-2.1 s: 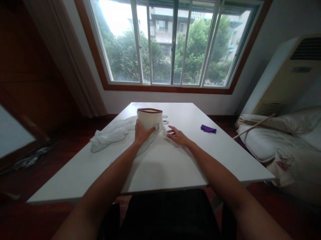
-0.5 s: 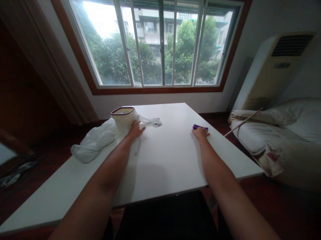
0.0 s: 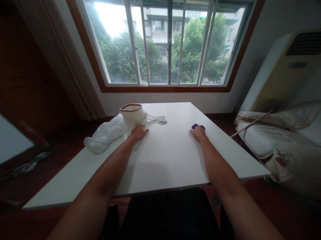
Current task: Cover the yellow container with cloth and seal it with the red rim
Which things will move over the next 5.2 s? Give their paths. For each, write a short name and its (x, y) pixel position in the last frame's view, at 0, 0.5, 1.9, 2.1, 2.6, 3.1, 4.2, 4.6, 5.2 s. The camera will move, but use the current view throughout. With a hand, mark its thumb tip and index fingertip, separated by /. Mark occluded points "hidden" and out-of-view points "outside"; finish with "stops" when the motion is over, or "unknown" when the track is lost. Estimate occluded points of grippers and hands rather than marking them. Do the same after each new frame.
pale yellow container: (132, 117) (132, 117) (132, 117) (132, 117) (132, 117) (132, 117) (161, 120) (162, 125) (161, 127)
red rim: (130, 107) (130, 107) (130, 107) (130, 107) (130, 107) (130, 107) (162, 119) (163, 123) (165, 124)
thin translucent white plastic bag: (143, 121) (143, 121) (143, 121) (143, 121) (143, 121) (143, 121) (148, 126) (150, 127) (158, 134)
small purple cloth: (198, 127) (164, 135) (125, 131) stops
left hand: (148, 129)/(145, 127) (162, 136)/(161, 128) (148, 135)/(143, 134) (160, 138)/(158, 138) (159, 137)/(157, 139) (159, 138)/(158, 138) (160, 131)/(164, 130) (167, 135)/(170, 127) (170, 143)/(159, 119)
right hand: (190, 131)/(194, 131) (166, 137)/(165, 139) (172, 136)/(171, 136) (173, 136)/(171, 136) (174, 136)/(177, 137) (174, 136)/(177, 138) (176, 125)/(177, 122) (179, 122)/(179, 127) (178, 123)/(178, 129)

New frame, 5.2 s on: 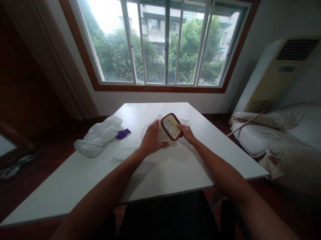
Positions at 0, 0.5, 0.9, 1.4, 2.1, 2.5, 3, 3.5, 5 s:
pale yellow container: (166, 129) (164, 128) (161, 127) stops
red rim: (172, 127) (169, 124) (168, 123) (167, 120) (167, 119) (168, 119) (169, 118) (179, 112) (201, 127)
left hand: (169, 144)/(159, 120) (165, 139)/(156, 119) (165, 137)/(155, 118) (165, 136)/(153, 117) (166, 136)/(153, 117) (165, 135)/(155, 117) (164, 136)/(155, 117) (163, 137)/(155, 117) (164, 136)/(150, 117)

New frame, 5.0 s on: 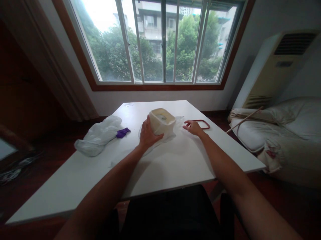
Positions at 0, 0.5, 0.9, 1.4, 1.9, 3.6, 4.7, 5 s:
pale yellow container: (160, 124) (162, 127) (161, 128) (161, 128) (161, 128) (152, 127) (157, 129) (158, 129)
thin translucent white plastic bag: (166, 131) (163, 138) (161, 137) (160, 124) (159, 120) (167, 125) (179, 131) (181, 133)
right hand: (184, 127)/(185, 124) (175, 134)/(172, 127) (174, 133)/(174, 135) (182, 120)/(183, 119) (173, 122)/(172, 116) (179, 121)/(176, 119) (180, 121)/(179, 115) (186, 120)/(187, 117)

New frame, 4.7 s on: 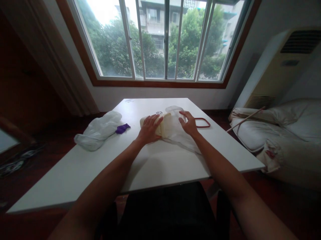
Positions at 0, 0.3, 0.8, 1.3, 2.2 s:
pale yellow container: (157, 127) (158, 126) (160, 126) (148, 119) (147, 120)
thin translucent white plastic bag: (179, 129) (181, 131) (180, 137) (172, 133) (168, 125)
left hand: (162, 136)/(162, 118) (160, 136)/(159, 116) (164, 136)/(158, 115) (155, 125)/(135, 108) (154, 125)/(134, 109)
right hand: (180, 119)/(179, 113) (186, 118)/(188, 115) (172, 128)/(176, 115) (183, 123)/(183, 123) (171, 126)/(166, 126)

